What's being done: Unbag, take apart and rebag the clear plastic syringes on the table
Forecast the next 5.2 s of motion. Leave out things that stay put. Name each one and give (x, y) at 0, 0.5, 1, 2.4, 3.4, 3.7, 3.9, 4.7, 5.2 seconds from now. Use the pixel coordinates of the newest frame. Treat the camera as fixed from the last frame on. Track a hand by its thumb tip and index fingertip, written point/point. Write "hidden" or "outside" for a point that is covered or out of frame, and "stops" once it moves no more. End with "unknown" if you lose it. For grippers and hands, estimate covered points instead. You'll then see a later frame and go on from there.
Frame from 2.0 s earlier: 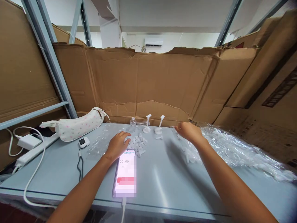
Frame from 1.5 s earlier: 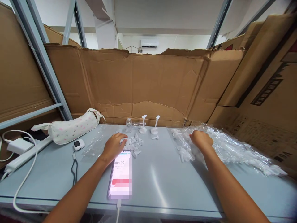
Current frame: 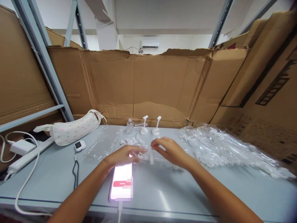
clear plastic bag: (158, 157) (147, 139) (151, 134) (164, 113) (151, 117) (151, 116) (160, 112) (147, 131) (141, 159)
clear syringe barrel: hidden (144, 136) (136, 133) (123, 133) (121, 121) (121, 122) (127, 127) hidden hidden
white syringe plunger with cap: hidden hidden (124, 134) (110, 133) (109, 128) (109, 128) (114, 130) hidden hidden
small white nozzle: hidden hidden hidden (135, 135) (132, 114) (133, 114) (142, 122) hidden hidden
left hand: (140, 160)/(148, 153) (131, 140)/(132, 138) (124, 136)/(125, 134) (113, 133)/(112, 131) (110, 127)/(109, 126) (110, 127)/(109, 126) (114, 129)/(115, 128) (129, 137)/(129, 135) (138, 151)/(143, 137)
right hand: (155, 147)/(152, 149) (168, 130)/(170, 118) (175, 123)/(174, 125) (192, 98)/(188, 98) (161, 105)/(157, 105) (163, 102)/(159, 103) (180, 97)/(176, 96) (171, 118)/(169, 118) (145, 135)/(144, 136)

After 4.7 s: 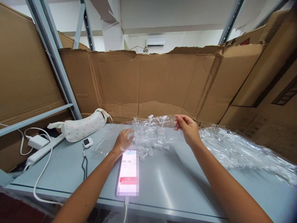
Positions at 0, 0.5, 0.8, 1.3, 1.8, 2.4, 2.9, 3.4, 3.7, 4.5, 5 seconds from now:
clear plastic bag: (153, 130) (147, 157) (146, 155) (147, 156) (147, 155) (147, 138) (147, 126) (148, 121) (144, 123) (142, 130) (141, 129)
left hand: (135, 136)/(135, 133) (144, 148)/(149, 135) (141, 142)/(143, 132) (139, 138)/(137, 124) (140, 141)/(139, 126) (143, 149)/(147, 141) (141, 144)/(145, 142) (143, 156)/(148, 137) (141, 151)/(144, 133) (140, 139)/(140, 135) (135, 140)/(137, 129)
right hand: (178, 117)/(176, 117) (151, 134)/(150, 135) (157, 132)/(157, 124) (158, 134)/(157, 123) (154, 139)/(150, 128) (159, 134)/(155, 128) (158, 136)/(152, 131) (160, 134)/(154, 126) (158, 142)/(152, 132) (152, 138)/(150, 133) (152, 140)/(153, 129)

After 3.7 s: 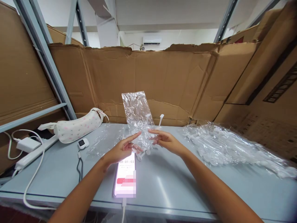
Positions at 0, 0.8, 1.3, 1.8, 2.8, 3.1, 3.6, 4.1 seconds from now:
clear plastic bag: (141, 122) (139, 130) (138, 129) (126, 118) (106, 141) stops
clear syringe barrel: hidden hidden hidden (140, 143) (148, 124) (144, 130) (143, 133) (149, 138)
white syringe plunger with cap: hidden hidden hidden hidden (136, 111) (144, 113) (145, 115) (163, 130)
left hand: (138, 151)/(141, 132) (137, 139)/(137, 135) (132, 140)/(134, 129) (115, 135)/(116, 119) (130, 138)/(131, 135) (143, 145)/(143, 144) (143, 148)/(144, 145) (143, 147)/(139, 146)
right hand: (155, 141)/(149, 131) (149, 137)/(147, 132) (150, 139)/(150, 128) (154, 137)/(150, 128) (154, 133)/(154, 125) (146, 143)/(148, 135) (143, 144)/(145, 135) (150, 138)/(147, 139)

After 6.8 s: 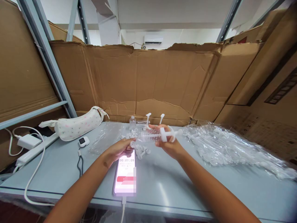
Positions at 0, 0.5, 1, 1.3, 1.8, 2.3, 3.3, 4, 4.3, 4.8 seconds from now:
clear syringe barrel: (150, 135) (153, 129) (146, 137) (145, 135) (135, 126) (123, 118) (129, 120) stops
white syringe plunger with cap: (168, 134) (170, 125) (161, 128) (159, 129) (168, 124) (175, 125) (168, 121) stops
clear plastic bag: hidden hidden hidden hidden hidden hidden (198, 142) (197, 143) (195, 128) (159, 142)
left hand: (138, 139)/(129, 146) (133, 139)/(136, 139) (145, 145)/(145, 133) (140, 143)/(141, 130) (132, 132)/(127, 121) (124, 120)/(121, 113) (130, 126)/(127, 116) (133, 138)/(137, 134) (147, 151)/(154, 148) (154, 155)/(154, 135)
right hand: (156, 144)/(157, 129) (159, 132)/(160, 123) (157, 134)/(150, 127) (160, 128)/(156, 131) (167, 123)/(165, 125) (175, 123)/(175, 125) (174, 130)/(172, 126) (200, 132)/(200, 133) (204, 122)/(202, 122) (168, 130)/(164, 132)

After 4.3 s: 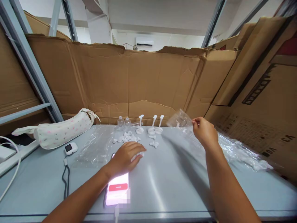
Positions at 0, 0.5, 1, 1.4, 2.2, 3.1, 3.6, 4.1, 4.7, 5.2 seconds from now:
clear plastic bag: (186, 129) (153, 147) (152, 162) (150, 161) (150, 151) (148, 133) (151, 128) (154, 125) (158, 120) (172, 112)
clear syringe with white plunger: hidden (159, 163) (155, 167) (154, 164) (150, 156) (145, 132) (142, 133) (137, 135) (131, 133) (133, 130)
left hand: (141, 155)/(148, 152) (147, 160)/(147, 138) (128, 140)/(129, 139) (129, 142)/(129, 144) (135, 158)/(140, 146) (132, 139)/(132, 139) (131, 137)/(130, 136) (126, 138)/(124, 137) (123, 137)/(120, 137) (123, 133)/(122, 133)
right hand: (193, 123)/(191, 123) (161, 133)/(157, 135) (151, 143)/(148, 147) (152, 142)/(149, 144) (150, 141)/(147, 143) (167, 126)/(171, 113) (170, 121)/(168, 124) (176, 119)/(175, 118) (180, 118)/(177, 116) (199, 115)/(197, 113)

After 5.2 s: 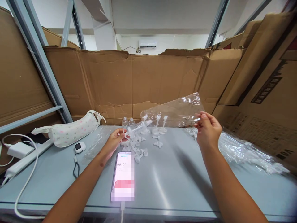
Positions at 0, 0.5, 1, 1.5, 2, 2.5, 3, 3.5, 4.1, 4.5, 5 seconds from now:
clear plastic bag: (175, 112) (193, 116) (186, 124) (152, 161) (150, 168) (148, 165) (150, 160) (151, 133) (141, 133) (147, 130) (137, 128)
clear syringe with white plunger: (137, 129) (156, 158) (157, 158) (158, 161) (158, 161) (158, 161) (174, 185) (163, 170) (150, 152) stops
left hand: (128, 132)/(127, 132) (140, 161)/(139, 158) (143, 158)/(147, 158) (137, 139)/(139, 132) (142, 149)/(140, 131) (133, 137)/(129, 126) (171, 205)/(169, 204) (157, 169)/(163, 170) (125, 132)/(129, 131) (129, 161)/(134, 132) (131, 138)/(132, 130)
right hand: (203, 114)/(201, 113) (218, 120)/(220, 118) (193, 118)/(191, 115) (160, 129)/(158, 127) (150, 138)/(144, 133) (145, 146)/(140, 138) (150, 139)/(146, 133) (159, 132)/(159, 126) (152, 136)/(150, 129) (156, 133)/(155, 127) (152, 137)/(155, 124)

